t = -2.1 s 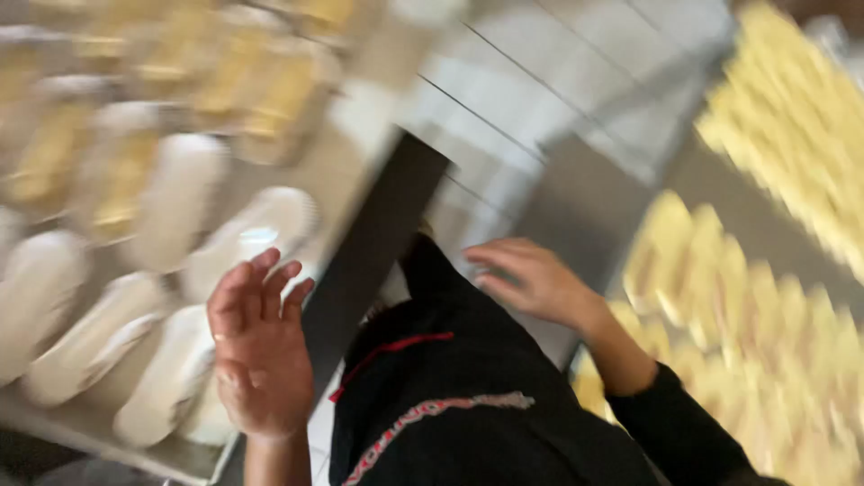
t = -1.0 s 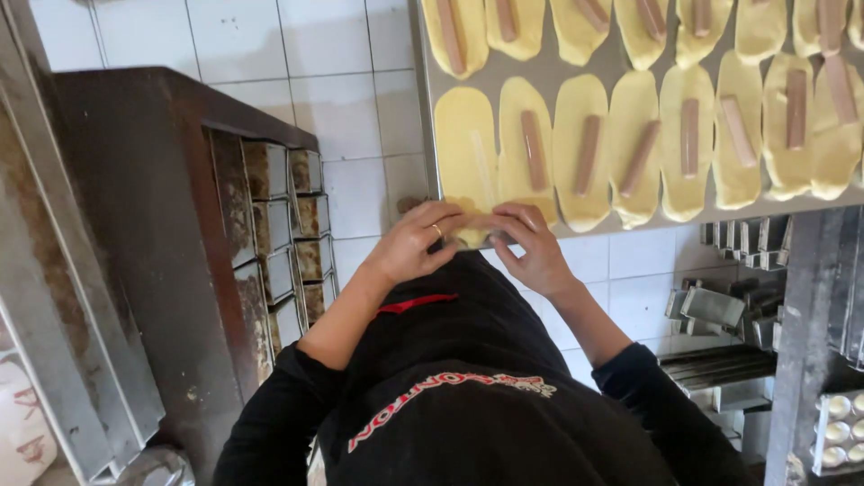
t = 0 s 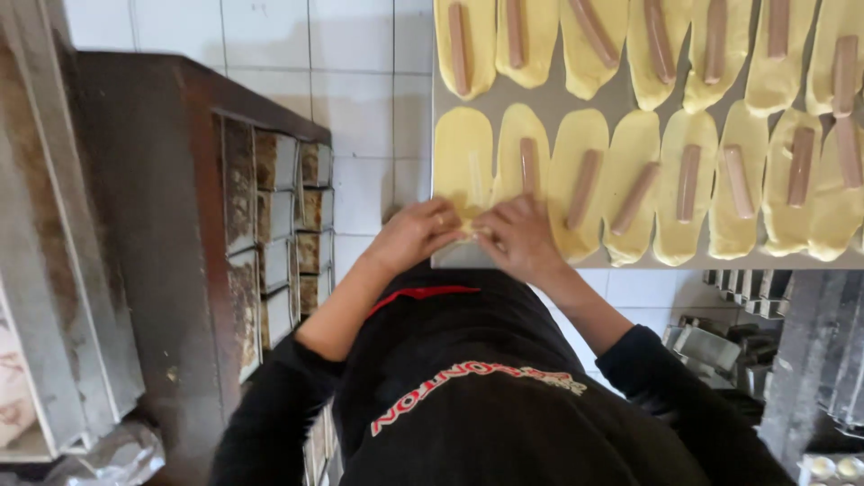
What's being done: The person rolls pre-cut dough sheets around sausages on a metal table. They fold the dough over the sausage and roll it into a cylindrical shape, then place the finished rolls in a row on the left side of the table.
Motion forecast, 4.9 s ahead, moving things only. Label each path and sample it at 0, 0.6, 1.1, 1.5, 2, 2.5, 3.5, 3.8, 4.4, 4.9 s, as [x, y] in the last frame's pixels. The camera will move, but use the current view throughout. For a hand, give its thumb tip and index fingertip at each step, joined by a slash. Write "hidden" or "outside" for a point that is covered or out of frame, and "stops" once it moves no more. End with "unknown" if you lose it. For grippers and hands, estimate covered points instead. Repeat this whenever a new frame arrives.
yellow dough sheet: [463, 173] [458, 168] [460, 165] [460, 158] [459, 139] [469, 147] [460, 152] [457, 149] [454, 144] [451, 125]
left hand: [460, 237]/[458, 224] [457, 227]/[458, 216] [444, 175]/[437, 170] [463, 205]/[451, 177] [487, 210]/[497, 171] [482, 189]/[479, 174] [473, 192]/[472, 173] [472, 220]/[485, 190] [442, 180]/[425, 145] [440, 145]/[437, 122]
right hand: [478, 240]/[479, 227] [478, 232]/[481, 219] [495, 188]/[493, 174] [483, 208]/[494, 176] [493, 206]/[505, 158] [505, 199]/[515, 151] [515, 212]/[510, 209] [500, 198]/[509, 191] [478, 172]/[481, 148] [475, 147]/[465, 135]

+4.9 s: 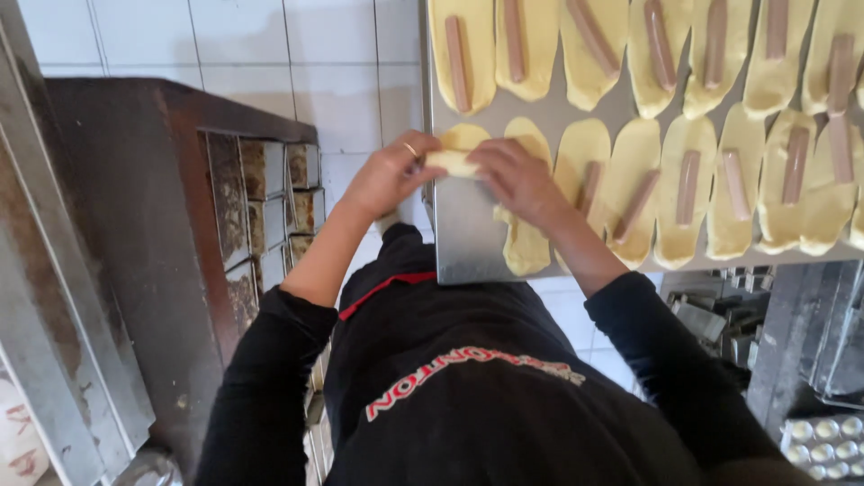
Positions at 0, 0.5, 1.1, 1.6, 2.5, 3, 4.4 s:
yellow dough sheet: [458, 158] [461, 135] [448, 180] [452, 262] [469, 264] stops
yellow dough sheet: [527, 196] [527, 196] [527, 196] [527, 196] [541, 208] [553, 202] [540, 161]
pink sausage: [528, 200] [528, 200] [528, 200] [528, 200] [565, 284] hidden hidden
left hand: [444, 172]/[440, 149] [435, 164]/[411, 117] [425, 182]/[429, 152] [447, 274]/[466, 226] [520, 286]/[523, 259] [535, 257]/[540, 245] [507, 174]/[498, 141]
right hand: [479, 172]/[469, 159] [485, 164]/[486, 128] [481, 206]/[482, 167] [452, 280]/[467, 242] [537, 289]/[544, 265] [529, 250]/[549, 251] [563, 170]/[564, 129]

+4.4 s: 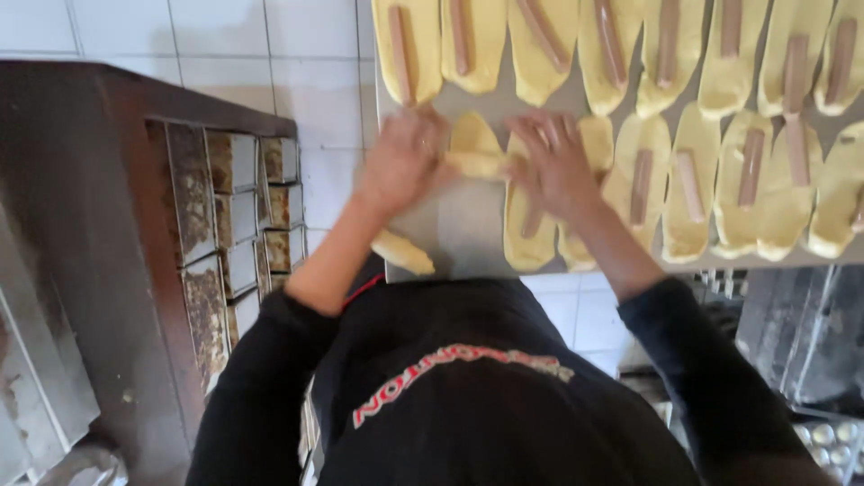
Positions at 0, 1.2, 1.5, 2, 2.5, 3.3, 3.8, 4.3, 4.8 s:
yellow dough sheet: [402, 252] [402, 254] [440, 255] [425, 260] stops
yellow dough sheet: [475, 153] [461, 119] [417, 192] [428, 215] [431, 228] stops
yellow dough sheet: [408, 46] [408, 46] [408, 46] [408, 46] [408, 46] [408, 46] [408, 46] [408, 46] [417, 21]
left hand: [455, 167]/[442, 132] [379, 266]/[400, 235] [414, 277]/[427, 246] [406, 235]/[414, 207] [414, 280]/[404, 244] [362, 225]/[359, 204] [377, 114]/[360, 44] [395, 110]/[358, 12] [413, 83]/[400, 84]
right hand: [507, 164]/[506, 121] [474, 145]/[465, 103] [437, 220]/[422, 174] [456, 211]/[437, 200] [465, 258]/[459, 227] [435, 234]/[414, 209] [397, 90]/[397, 51] [403, 76]/[413, 52] [418, 92]/[432, 78]

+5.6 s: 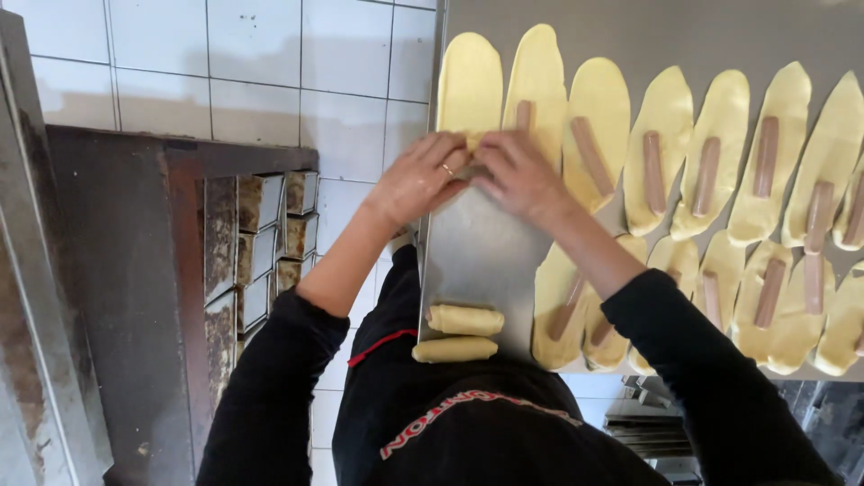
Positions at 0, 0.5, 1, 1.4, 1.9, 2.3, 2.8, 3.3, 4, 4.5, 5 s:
yellow dough sheet: [470, 94] [469, 100] [469, 90] [469, 87] [470, 75] [472, 58] [478, 70] [467, 280] stops
yellow dough sheet: [536, 108] [536, 108] [536, 108] [536, 108] [536, 108] [536, 108] [536, 108] [536, 108] [536, 108] [521, 117] [519, 108]
pink sausage: [524, 119] [524, 119] [524, 119] [524, 119] [524, 119] [524, 119] [524, 119] [524, 119] [516, 142] [527, 192] hidden
left hand: [464, 185]/[470, 157] [459, 122]/[451, 88] [469, 151]/[474, 125] [462, 120]/[466, 95] [465, 101]/[460, 62] [465, 63]/[459, 37] [456, 76]/[450, 59] [458, 312]/[466, 276] [489, 266]/[494, 231] [525, 218]/[519, 187] [516, 144]/[513, 123]
right hand: [469, 178]/[473, 155] [495, 121]/[493, 108] [472, 147]/[473, 123] [490, 107]/[478, 92] [487, 101]/[490, 72] [498, 60]/[489, 47] [481, 89]/[478, 47] [480, 313]/[469, 276] [533, 176]/[542, 157] [533, 221]/[543, 197] [559, 160]/[565, 145]

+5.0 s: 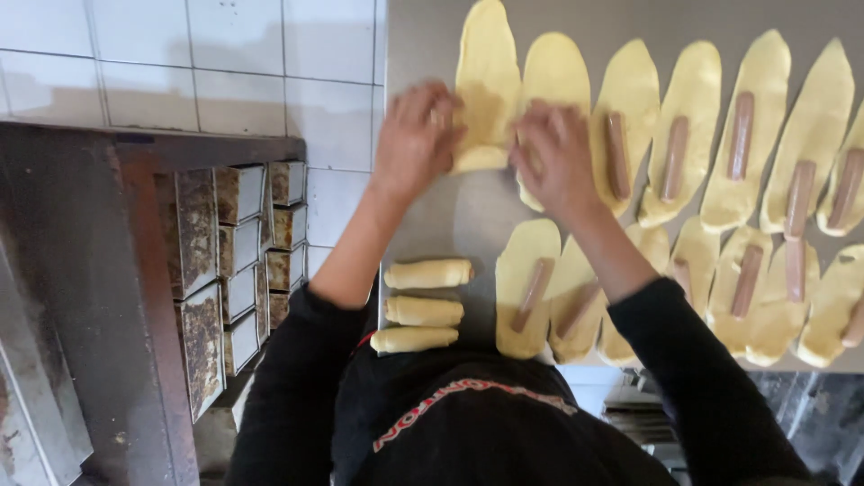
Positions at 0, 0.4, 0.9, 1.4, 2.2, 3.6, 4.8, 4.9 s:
yellow dough sheet: [486, 92] [487, 87] [487, 79] [488, 76] [495, 53] [487, 14] [431, 233] [431, 233]
pink sausage: [532, 294] [532, 294] [532, 294] [532, 294] [532, 294] [532, 294] [543, 295] [551, 308]
left hand: [464, 130]/[456, 108] [474, 105]/[444, 91] [469, 108]/[457, 74] [490, 139]/[493, 111] [487, 58]/[474, 30] [481, 36]/outside [485, 362]/[491, 327] [511, 376]/[518, 341]
right hand: [511, 146]/[515, 130] [496, 123]/[516, 128] [513, 107]/[517, 93] [492, 138]/[498, 119] [536, 33]/[527, 16] [488, 46]/outside [528, 328]/[557, 296] [542, 341]/[558, 320]

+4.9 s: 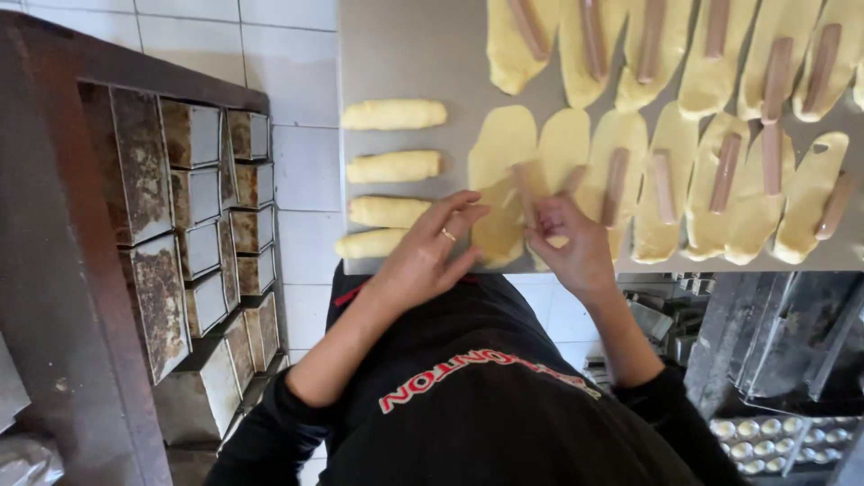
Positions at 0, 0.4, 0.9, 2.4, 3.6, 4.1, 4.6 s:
yellow dough sheet: [499, 184] [496, 183] [503, 181] [506, 156] [520, 114] [461, 75] [396, 40]
pink sausage: [527, 197] [505, 250] hidden hidden hidden hidden hidden
left hand: [486, 254]/[492, 210] [493, 280]/[500, 250] [492, 218]/[485, 194] [485, 168]/[486, 146] [506, 158]/[523, 91] [465, 109]/[453, 82] [382, 69]/[398, 25]
right hand: [519, 235]/[535, 211] [520, 268]/[520, 254] [524, 235]/[531, 221] [543, 173]/[552, 143] [538, 131]/[533, 100] [536, 140]/[546, 99] [421, 53]/[409, 18]

